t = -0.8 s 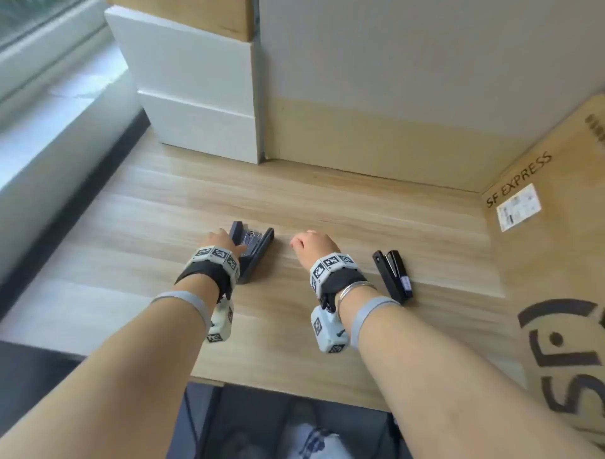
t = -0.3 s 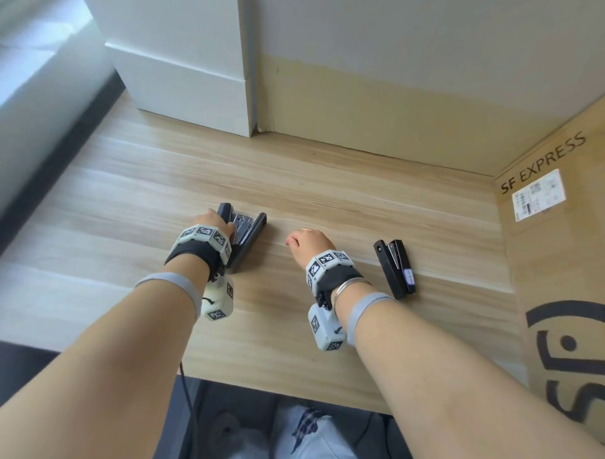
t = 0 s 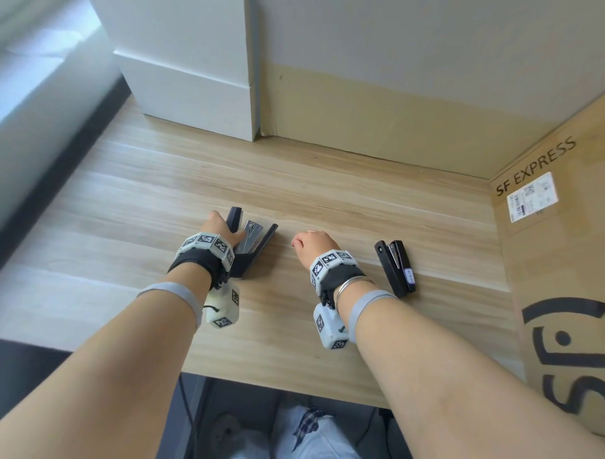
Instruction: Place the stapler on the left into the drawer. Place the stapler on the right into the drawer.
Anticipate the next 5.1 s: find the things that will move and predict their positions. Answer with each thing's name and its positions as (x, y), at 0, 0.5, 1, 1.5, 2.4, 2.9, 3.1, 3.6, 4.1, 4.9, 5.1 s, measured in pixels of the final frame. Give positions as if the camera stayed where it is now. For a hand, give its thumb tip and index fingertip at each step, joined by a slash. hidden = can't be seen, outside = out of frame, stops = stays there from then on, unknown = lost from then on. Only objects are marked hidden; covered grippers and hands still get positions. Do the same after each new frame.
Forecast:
large dark gray stapler: (248, 242) (217, 264) (53, 350) (77, 407) (110, 399) (117, 397) stops
slim black stapler: (396, 268) (396, 268) (396, 268) (396, 268) (396, 268) (396, 268) (396, 268) (396, 268) (380, 256) (155, 356) (105, 412)
left hand: (244, 231)/(220, 226) (217, 264)/(203, 254) (31, 371)/(10, 366) (61, 430)/(37, 430) (97, 424)/(76, 416) (57, 393)/(51, 387) (82, 346)/(80, 341) (235, 274)/(232, 269) (260, 265)/(259, 262) (98, 366)/(109, 359) (49, 421)/(66, 410)
right hand: (301, 239)/(294, 247) (269, 253)/(267, 259) (172, 291)/(170, 282) (139, 313)/(132, 285) (136, 315)/(131, 285) (146, 316)/(145, 290) (183, 297)/(184, 276) (357, 264)/(354, 248) (377, 267)/(400, 233) (133, 369)/(150, 322) (76, 431)/(105, 372)

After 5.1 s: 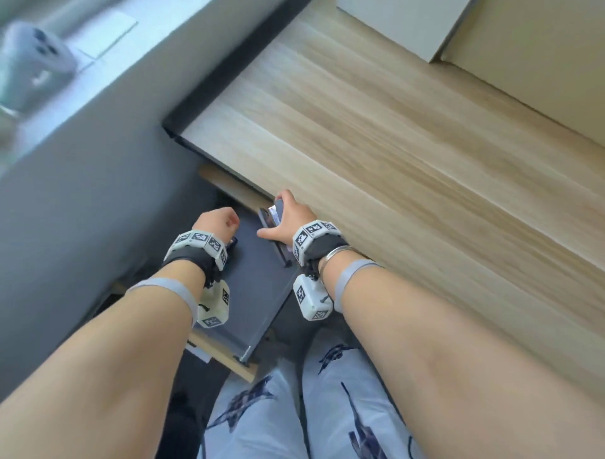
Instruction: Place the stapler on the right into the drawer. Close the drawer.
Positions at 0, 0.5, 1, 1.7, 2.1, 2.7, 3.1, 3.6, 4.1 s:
slim black stapler: (276, 230) (252, 272) (248, 274) (249, 272) (249, 272) (249, 272) hidden hidden hidden
gray drawer with wooden front: (241, 289) (241, 289) (241, 289) (241, 289) (241, 289) (248, 262) (255, 248) (257, 228) (254, 227)
left hand: (231, 222)/(237, 222) (203, 266)/(210, 265) (205, 267)/(212, 268) (176, 300)/(175, 298) (180, 335)/(177, 330) (205, 279)/(182, 271) (233, 224)/(223, 243) (267, 206)/(243, 211) (267, 210)/(251, 214)
right hand: (259, 231)/(278, 203) (261, 259)/(258, 252) (255, 267)/(257, 258) (267, 217)/(259, 219) (312, 191)/(307, 174) (324, 188)/(319, 163) (322, 190)/(319, 163) stops

